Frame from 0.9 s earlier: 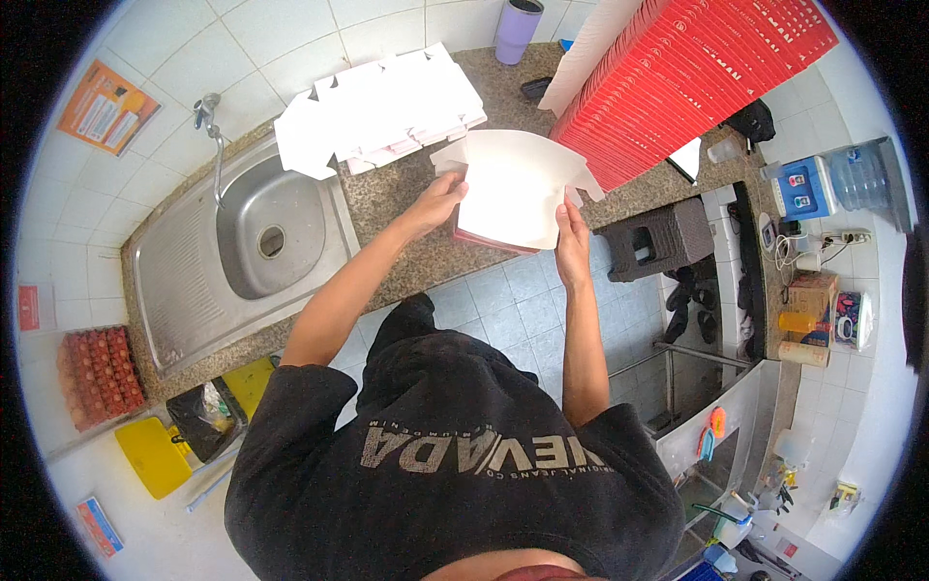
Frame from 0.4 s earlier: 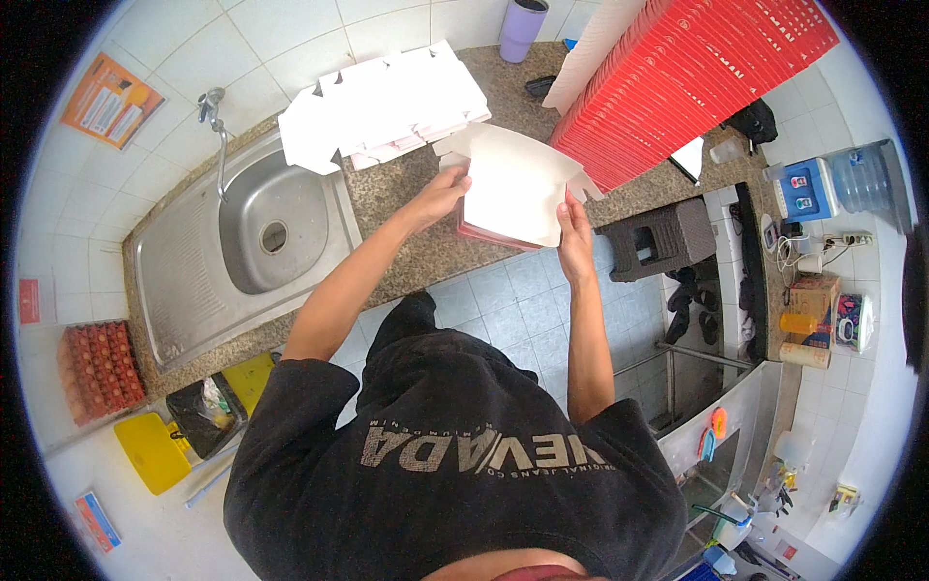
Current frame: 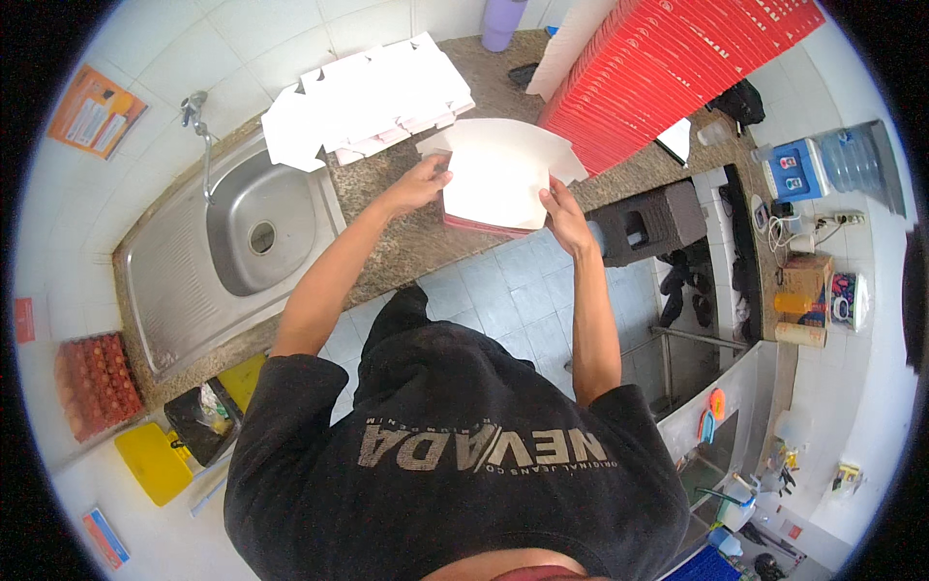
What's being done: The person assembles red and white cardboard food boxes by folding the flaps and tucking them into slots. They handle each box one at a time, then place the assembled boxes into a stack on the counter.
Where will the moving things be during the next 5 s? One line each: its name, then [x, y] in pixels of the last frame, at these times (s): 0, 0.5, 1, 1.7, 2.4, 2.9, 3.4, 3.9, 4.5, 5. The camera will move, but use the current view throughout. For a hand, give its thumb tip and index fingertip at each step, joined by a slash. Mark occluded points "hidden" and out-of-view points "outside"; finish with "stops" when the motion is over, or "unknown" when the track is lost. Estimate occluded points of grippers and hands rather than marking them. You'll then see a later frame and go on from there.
left hand: [452, 171]/[453, 160] [462, 160]/[461, 160] [458, 158]/[458, 164] [453, 154]/[453, 162] [463, 161]/[452, 172] [454, 159]/[447, 168] [450, 161]/[443, 163] [451, 164]/[444, 165] [444, 176]/[429, 176] [397, 241]/[397, 240]
right hand: [540, 188]/[537, 175] [535, 186]/[533, 173] [543, 178]/[540, 181] [537, 181]/[540, 184] [538, 186]/[541, 192] [533, 175]/[537, 188] [531, 179]/[536, 196] [531, 180]/[534, 197] [511, 181]/[532, 187] [376, 139]/[378, 135]

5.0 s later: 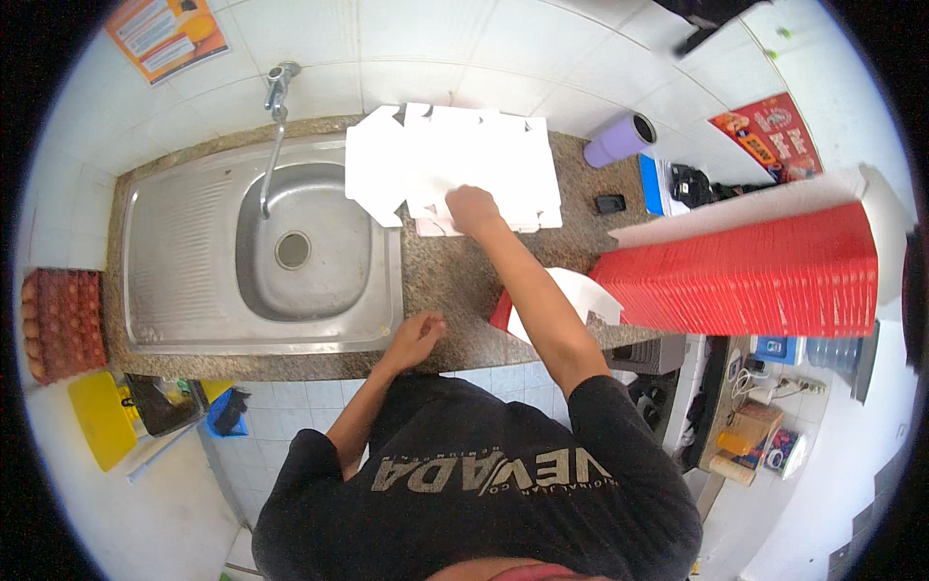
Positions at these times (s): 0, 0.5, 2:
flat red and white cardboard box blank: [453, 163] [443, 102] [627, 444]
left hand: [441, 324]/[438, 319] [466, 231]/[456, 205] [605, 447]/[604, 446]
right hand: [453, 210]/[454, 205] [490, 118]/[481, 106] [617, 468]/[621, 461]

